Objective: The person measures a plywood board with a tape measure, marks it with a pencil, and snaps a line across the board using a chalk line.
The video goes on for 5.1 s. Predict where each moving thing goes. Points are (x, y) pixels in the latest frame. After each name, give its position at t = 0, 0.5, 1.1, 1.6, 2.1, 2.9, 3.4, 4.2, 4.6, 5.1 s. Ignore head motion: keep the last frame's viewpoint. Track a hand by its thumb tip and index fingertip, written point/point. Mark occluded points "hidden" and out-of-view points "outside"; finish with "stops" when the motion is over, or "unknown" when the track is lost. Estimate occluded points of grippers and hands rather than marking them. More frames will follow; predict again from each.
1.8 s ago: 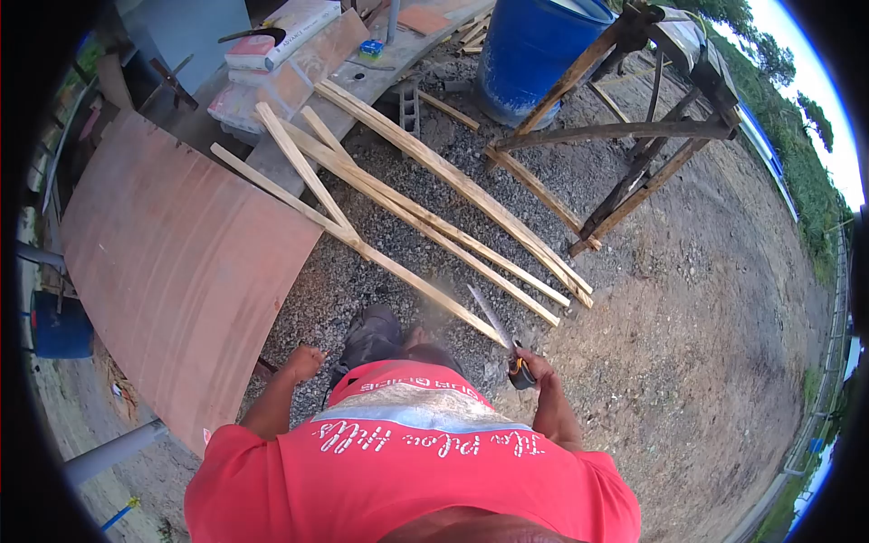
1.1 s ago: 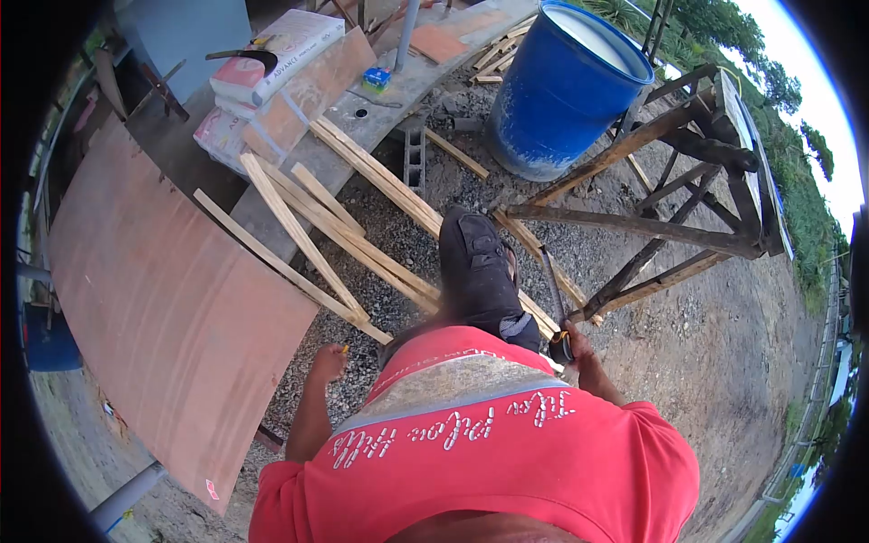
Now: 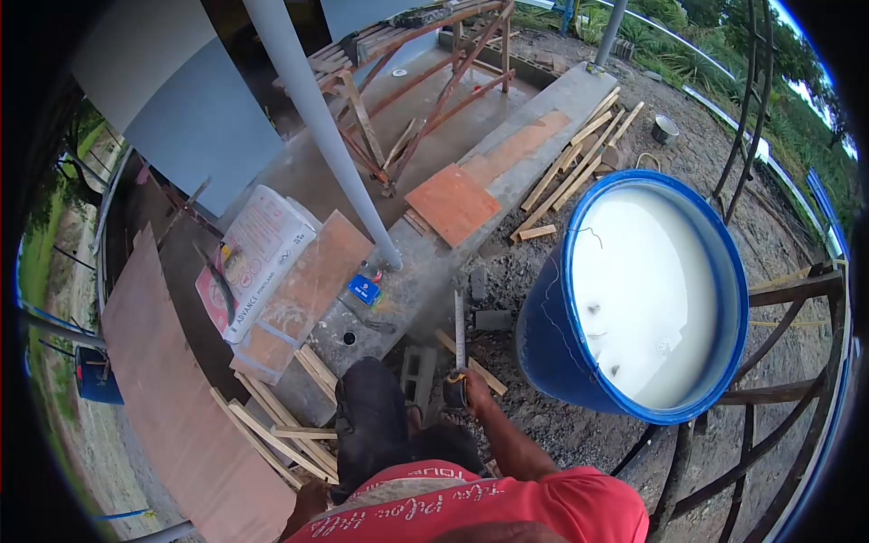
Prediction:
black and yellow tape measure: (455, 390) (456, 143) (504, 141) (543, 120) (568, 143) (523, 71) (475, 68) (443, 51) (387, 52) (330, 47)
yellow pencil: (383, 325) (447, 139) (361, 189) (362, 74) (349, 55) (352, 78) (359, 115) (397, 85) (303, 110) (236, 121)
hand saw with black handle: hidden hidden hidden (359, 34) (360, 32) (329, 7) (326, 70) (359, 51) (290, 73) (236, 88)
left hand: (326, 492)/(325, 493) (446, 142)/(437, 144) (356, 191)/(354, 198) (366, 71)/(364, 79) (355, 54)/(356, 60) (360, 33)/(367, 34) (373, 107)/(381, 104) (402, 81)/(413, 78) (317, 99)/(320, 106) (249, 116)/(246, 114)
right hand: (462, 368)/(452, 372) (474, 125)/(458, 133) (517, 128)/(511, 139) (542, 112)/(539, 120) (562, 140)/(559, 146) (510, 67)/(514, 73) (458, 65)/(461, 72) (427, 49)/(433, 53) (371, 50)/(378, 55) (316, 45)/(321, 51)

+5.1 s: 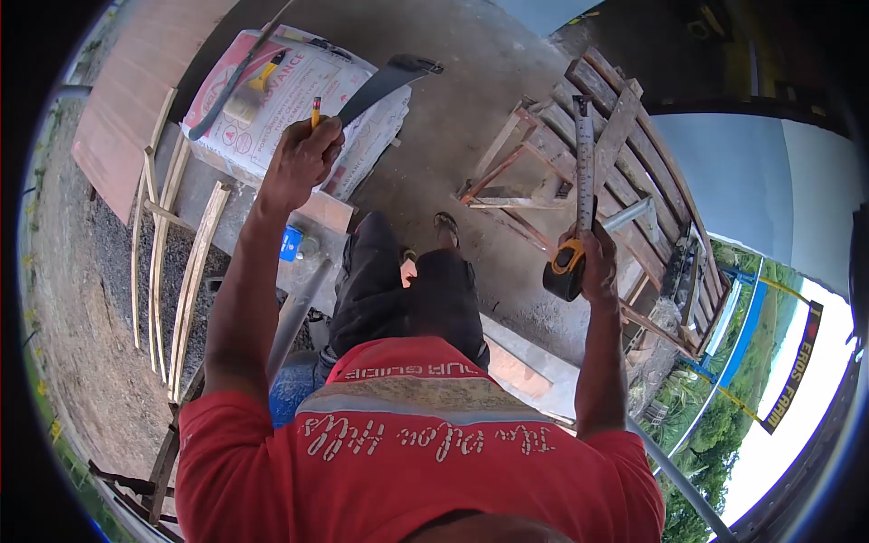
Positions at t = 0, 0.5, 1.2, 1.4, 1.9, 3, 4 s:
black and yellow tape measure: (566, 269) (585, 255) (565, 20) outside outside outside outside
yellow pencil: (315, 114) (422, 109) (397, 19) (378, 0) outside outside (186, 3)
hand saw with black handle: (380, 86) (471, 99) outside outside outside hidden hidden
left hand: (338, 140)/(339, 131) (443, 115)/(440, 126) (412, 18)/(407, 24) outside outside outside outside
right hand: (588, 231)/(570, 237) (609, 245)/(597, 234) outside/(562, 3) outside outside outside outside

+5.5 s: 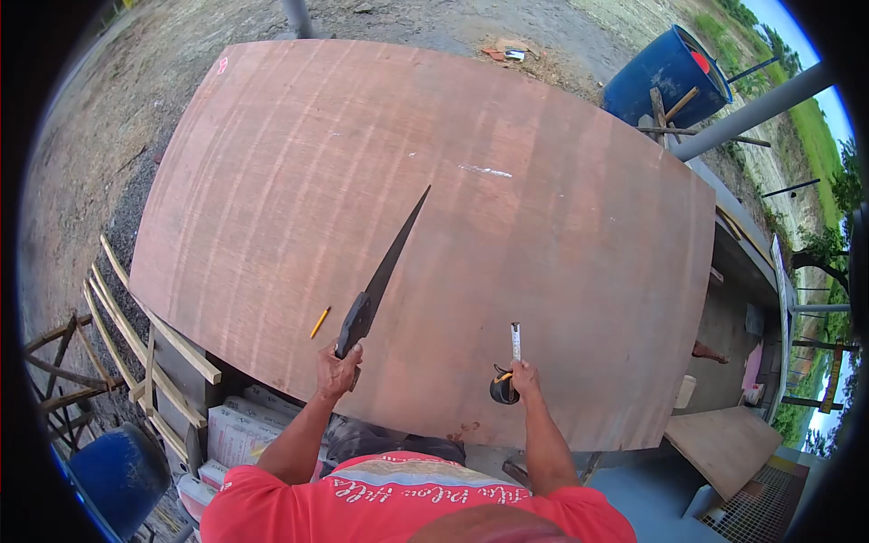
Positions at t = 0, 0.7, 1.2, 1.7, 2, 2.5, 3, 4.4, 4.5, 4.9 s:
black and yellow tape measure: (504, 387) (411, 293) (402, 236) (406, 236) (409, 238) (375, 189) (366, 188) stops
hand saw with black handle: (377, 282) (230, 233) (240, 213) (248, 168) (228, 200) (226, 143) (286, 63) (294, 61) (295, 61) (305, 55)
left hand: (361, 345)/(357, 350) (234, 296)/(239, 287) (240, 282)/(241, 275) (248, 222)/(249, 219) (226, 253)/(229, 250) (223, 176)/(225, 170) (284, 79)/(287, 79) (295, 75)/(296, 76) (295, 75)/(296, 76) (305, 62)/(305, 68)
right hand: (514, 363)/(511, 370) (412, 262)/(418, 265) (405, 208)/(416, 193) (408, 208)/(417, 194) (411, 211)/(419, 196) (370, 164)/(380, 150) (353, 171)/(380, 146) unknown

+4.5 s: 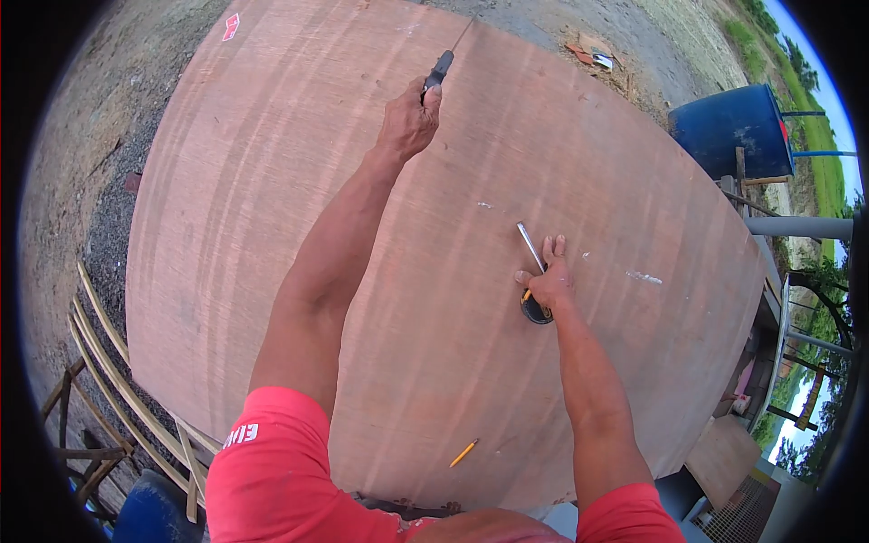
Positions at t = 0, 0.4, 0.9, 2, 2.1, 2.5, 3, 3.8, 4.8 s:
black and yellow tape measure: (535, 307) (535, 307) (535, 306) (536, 305) (536, 305) (536, 306) (532, 313) (434, 524) (558, 529)
hand saw with black handle: (448, 57) (452, 41) (452, 51) (448, 38) (445, 41) (440, 44) (233, 258) (237, 284) (237, 284)
left hand: (438, 86)/(427, 81) (448, 58)/(436, 64) (453, 73)/(436, 74) (461, 42)/(443, 54) (461, 43)/(445, 58) (447, 46)/(430, 56) (241, 358)/(220, 330) outside/(456, 517) (556, 540)/(556, 525)
right hand: (520, 277)/(552, 238) (520, 275)/(551, 237) (521, 277)/(552, 239) (527, 276)/(555, 239) (527, 274)/(555, 238) (526, 276)/(555, 238) (535, 282)/(549, 278) (494, 500)/(485, 490) (637, 497)/(630, 495)

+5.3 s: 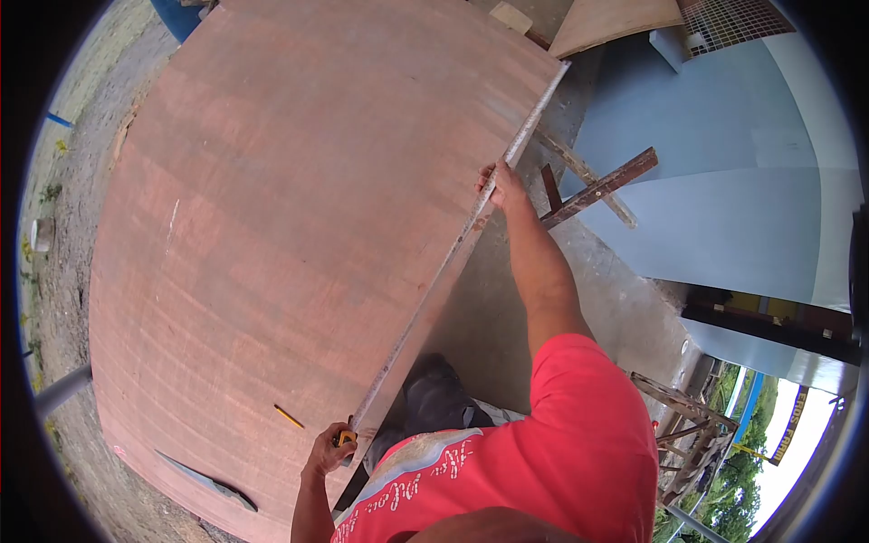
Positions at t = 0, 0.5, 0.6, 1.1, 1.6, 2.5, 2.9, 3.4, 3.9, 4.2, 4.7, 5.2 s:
black and yellow tape measure: (345, 438) (389, 367) (386, 370) (382, 392) (330, 510) (330, 511) (327, 515) (316, 517) (314, 520) (328, 535) (328, 532) outside
yellow pencil: (289, 415) (289, 415) (289, 415) (289, 415) (289, 415) (292, 416) (333, 481) (326, 500) (322, 507) (325, 505) (324, 503) (388, 397)
left hand: (355, 447)/(351, 430) (400, 372)/(390, 360) (396, 375)/(386, 363) (390, 410)/(375, 394) (341, 517)/(333, 507) (327, 503)/(323, 500) (323, 505)/(321, 503) (319, 515)/(313, 516) (313, 520)/(312, 519) (320, 523)/(320, 522) (319, 520)/(318, 519) (311, 534)/(310, 535)
right hand: (499, 159)/(487, 167) (481, 184)/(475, 191) (478, 191)/(473, 198) (475, 219)/(490, 210) outside (294, 419)/(296, 415) (337, 484)/(336, 481) (330, 504)/(326, 500) (325, 510)/(321, 506) (327, 507)/(323, 503) (327, 506)/(324, 501) (383, 399)/(395, 402)

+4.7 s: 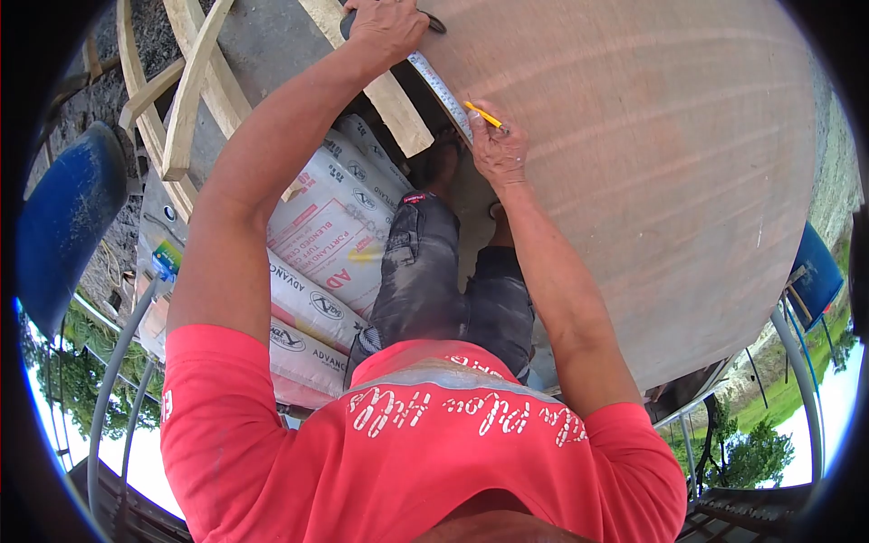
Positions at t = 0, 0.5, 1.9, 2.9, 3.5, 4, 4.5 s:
black and yellow tape measure: (356, 26) (466, 26) (529, 97) (354, 23) stops
yellow pencil: (485, 115) (584, 335) (573, 353) (506, 136) (469, 112) (462, 112) (462, 112)
left hand: (412, 32)/(403, 23) (418, 9)/outside (391, 20)/(381, 10) (403, 48)/(403, 32) (399, 48)/(400, 27) (407, 32)/(396, 23) (408, 30)/(397, 24)
right hand: (473, 112)/(474, 102) (581, 324)/(568, 325) (577, 342)/(575, 338) (494, 136)/(489, 132) (458, 109)/(457, 102) stops

